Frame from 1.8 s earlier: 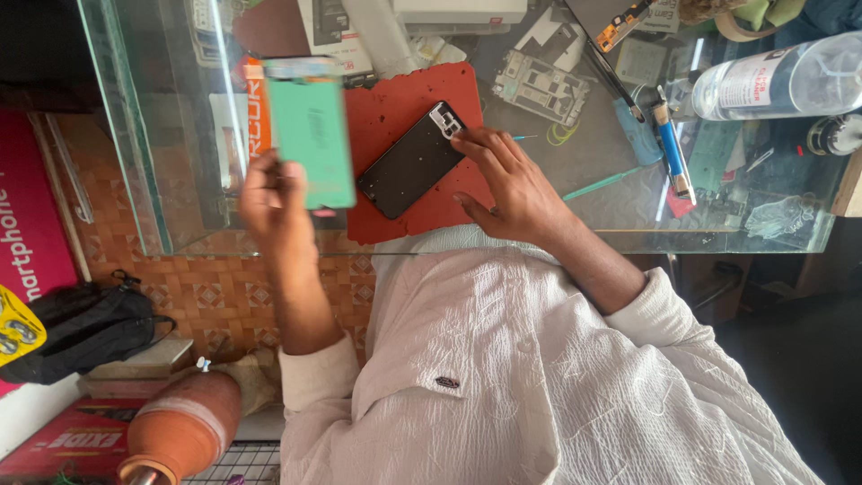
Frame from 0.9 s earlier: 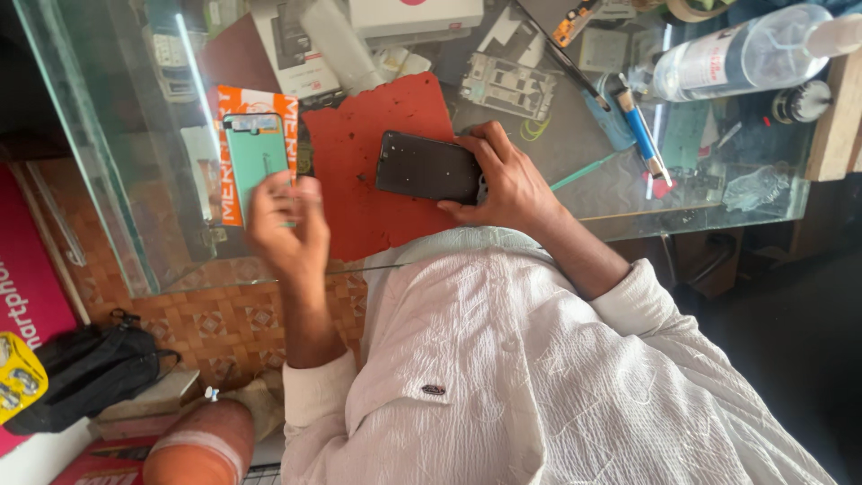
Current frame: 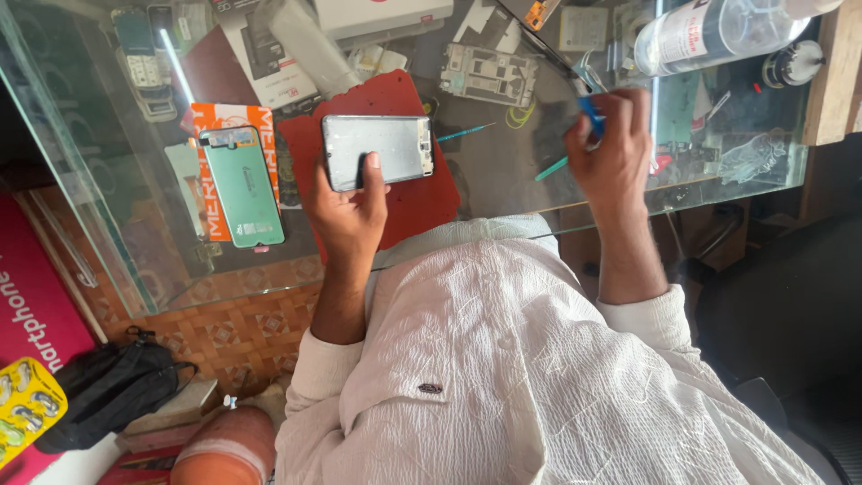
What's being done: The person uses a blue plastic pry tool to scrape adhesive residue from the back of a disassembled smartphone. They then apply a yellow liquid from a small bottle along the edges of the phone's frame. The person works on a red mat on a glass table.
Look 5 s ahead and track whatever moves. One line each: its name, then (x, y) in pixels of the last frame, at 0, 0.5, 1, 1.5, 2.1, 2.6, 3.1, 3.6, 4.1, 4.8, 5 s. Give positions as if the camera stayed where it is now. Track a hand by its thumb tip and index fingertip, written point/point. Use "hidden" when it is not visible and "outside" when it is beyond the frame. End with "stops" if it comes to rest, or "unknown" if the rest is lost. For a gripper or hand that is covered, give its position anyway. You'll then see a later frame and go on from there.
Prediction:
black smartphone frame: (379, 151) (383, 157) (385, 158) (382, 158) (384, 160) (385, 158) (323, 184) (390, 165) (410, 169) (418, 165) (418, 164)
blue-handled brush tool: (591, 113) (450, 139) (455, 140) (459, 137) (461, 141) (465, 162) (470, 174) (509, 143) (528, 152) (467, 117) (464, 119)
red work mat: (369, 164) (369, 164) (369, 164) (369, 164) (369, 164) (369, 164) (367, 170) (427, 154) (450, 135) stops
left hand: (374, 160)/(359, 149) (383, 164)/(364, 149) (384, 164)/(367, 154) (383, 165)/(366, 154) (385, 167)/(366, 156) (386, 165)/(367, 155) (301, 187)/(291, 180) (369, 164)/(366, 155) (401, 137)/(390, 146) (413, 126)/(402, 131) (414, 126)/(403, 132)
right hand: (583, 115)/(590, 99) (464, 160)/(445, 130) (473, 172)/(454, 135) (460, 161)/(444, 123) (461, 163)/(444, 127) (470, 188)/(450, 154) (452, 193)/(461, 162) (488, 161)/(497, 158) (545, 152)/(529, 126) (459, 110)/(448, 101) (456, 117)/(448, 105)

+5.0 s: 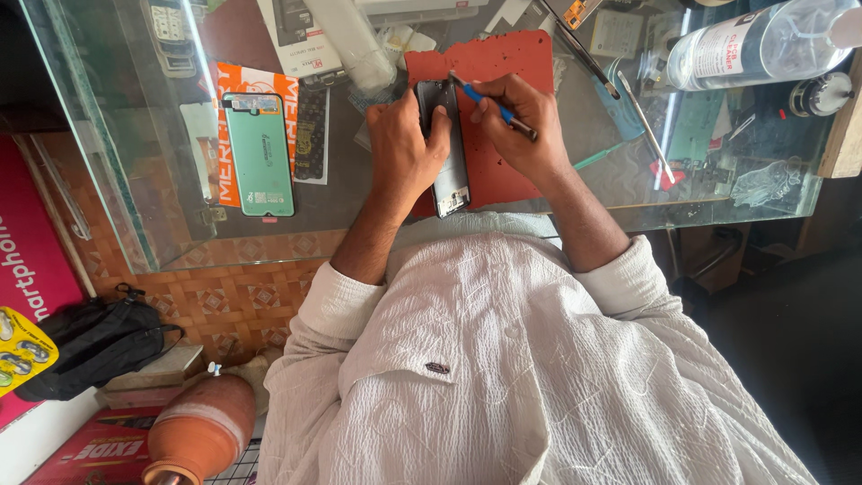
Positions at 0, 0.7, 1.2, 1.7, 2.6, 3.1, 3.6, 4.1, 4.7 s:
blue-handled brush tool: (494, 108) (491, 116) (492, 116) (491, 114) (510, 141) (495, 123) (516, 177) (573, 79) (575, 69)
black metal tweezers: (585, 57) (585, 57) (585, 57) (585, 57) (585, 57) (585, 57) (585, 57) (585, 57) (519, 68)
right hand: (486, 105)/(479, 92) (484, 114)/(479, 99) (481, 116)/(478, 99) (481, 117)/(478, 99) (498, 144)/(491, 132) (482, 125)/(478, 104) (500, 182)/(493, 176) (581, 108)/(582, 78) (530, 86)/(517, 65)

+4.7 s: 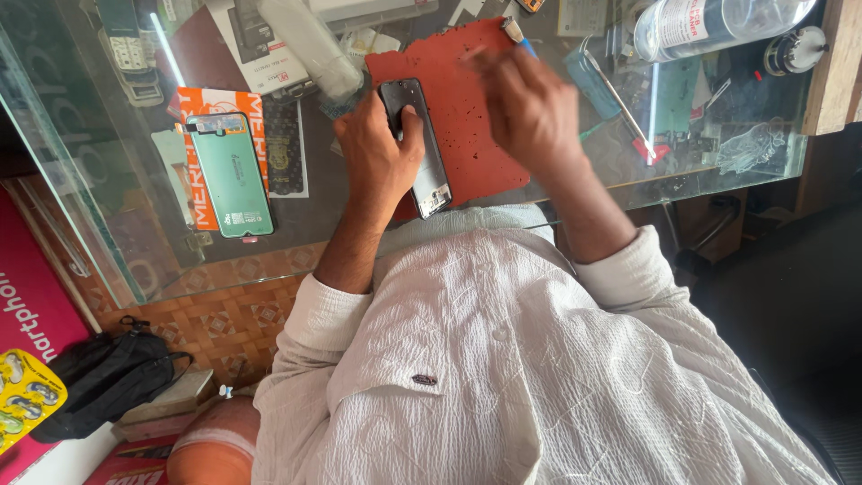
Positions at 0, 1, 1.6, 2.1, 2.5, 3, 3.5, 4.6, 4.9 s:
black smartphone frame: (415, 148) (416, 150) (417, 149) (417, 149) (418, 149) (419, 148) (418, 146) (404, 136) (404, 127)
black metal tweezers: (482, 65) (427, 84) (427, 84) (428, 85) (426, 86) (431, 92) (445, 146) (470, 143) (466, 149)
left hand: (411, 111)/(403, 108) (413, 110)/(401, 114) (413, 110)/(401, 114) (413, 111)/(402, 109) (413, 111)/(399, 109) (413, 108)/(401, 114) (413, 109)/(401, 116) (392, 118)/(366, 90) (391, 100)/(367, 68)
right hand: (498, 82)/(482, 61) (441, 108)/(428, 78) (441, 108)/(429, 82) (443, 100)/(433, 77) (439, 110)/(426, 81) (443, 105)/(435, 90) (461, 158)/(451, 149) (495, 162)/(478, 136) (486, 174)/(465, 145)

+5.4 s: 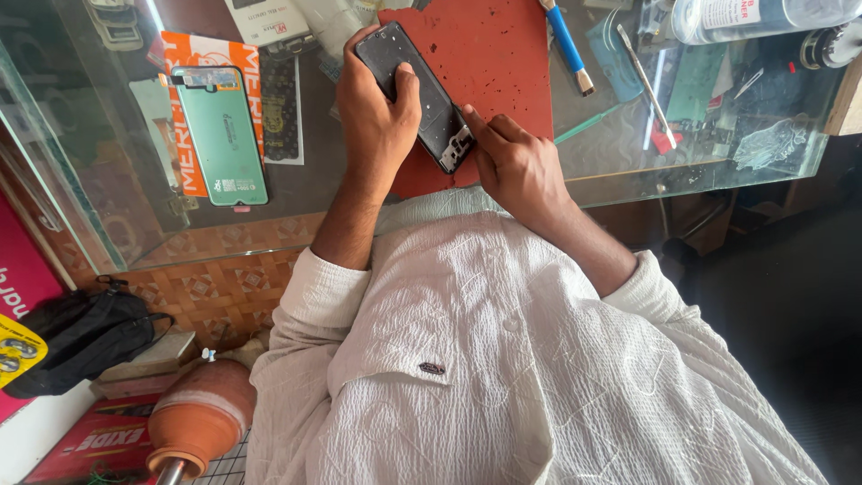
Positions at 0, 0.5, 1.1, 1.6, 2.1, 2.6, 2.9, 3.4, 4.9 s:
black smartphone frame: (415, 98) (413, 98) (414, 98) (411, 98) (412, 100) (413, 101) (413, 104) (420, 112) (440, 135)
blue-handled brush tool: (567, 43) (567, 43) (567, 43) (567, 43) (567, 43) (567, 43) (567, 43) (567, 43) (487, 75)
left hand: (403, 65)/(381, 29) (402, 65)/(380, 30) (403, 66)/(380, 31) (402, 66)/(379, 28) (402, 67)/(380, 31) (401, 68)/(379, 32) (402, 69)/(380, 34) (412, 95)/(381, 52) (437, 102)/(424, 71)
right hand: (484, 148)/(468, 108) (480, 145)/(462, 100) (466, 112)/(444, 67) (445, 90)/(428, 43) (421, 74)/(408, 25) (421, 71)/(409, 24) (456, 94)/(437, 67) (507, 179)/(487, 148) (493, 95)/(488, 65)

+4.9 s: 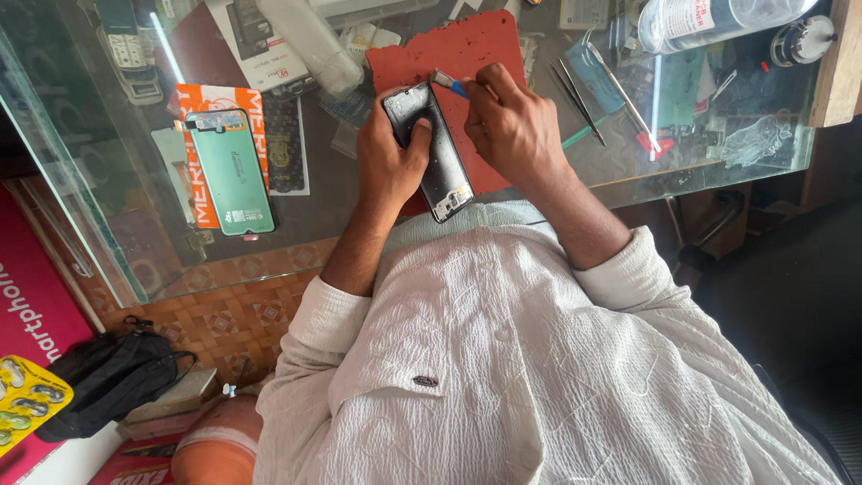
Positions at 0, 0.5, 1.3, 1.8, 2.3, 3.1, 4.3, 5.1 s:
blue-handled brush tool: (465, 92) (460, 92) (482, 146) (489, 169) (474, 139) (471, 139) (490, 159) (485, 120)
right hand: (473, 110)/(465, 83) (468, 118)/(462, 88) (497, 164)/(480, 142) (502, 184)/(487, 169) (488, 163)/(474, 139) (486, 161)/(470, 135) (497, 165)/(484, 148) (464, 125)/(481, 115)

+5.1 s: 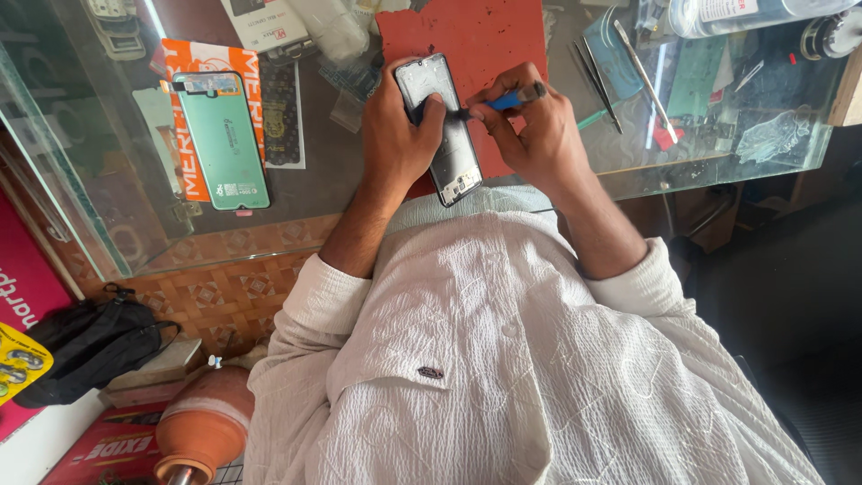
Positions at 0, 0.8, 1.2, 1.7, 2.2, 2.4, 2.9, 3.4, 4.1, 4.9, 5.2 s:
blue-handled brush tool: (504, 102) (499, 86) (539, 150) (526, 181) (520, 178) (538, 163) (531, 193) (524, 201) (536, 159) (513, 141) (513, 137)
right hand: (480, 107)/(500, 97) (474, 90)/(490, 81) (515, 152)/(524, 151) (506, 191)/(514, 182) (504, 185)/(507, 176) (508, 160)/(518, 154) (506, 196)/(514, 189) (505, 206)/(511, 199) (509, 157)/(523, 150) (495, 138)/(499, 135) (498, 134)/(497, 126)

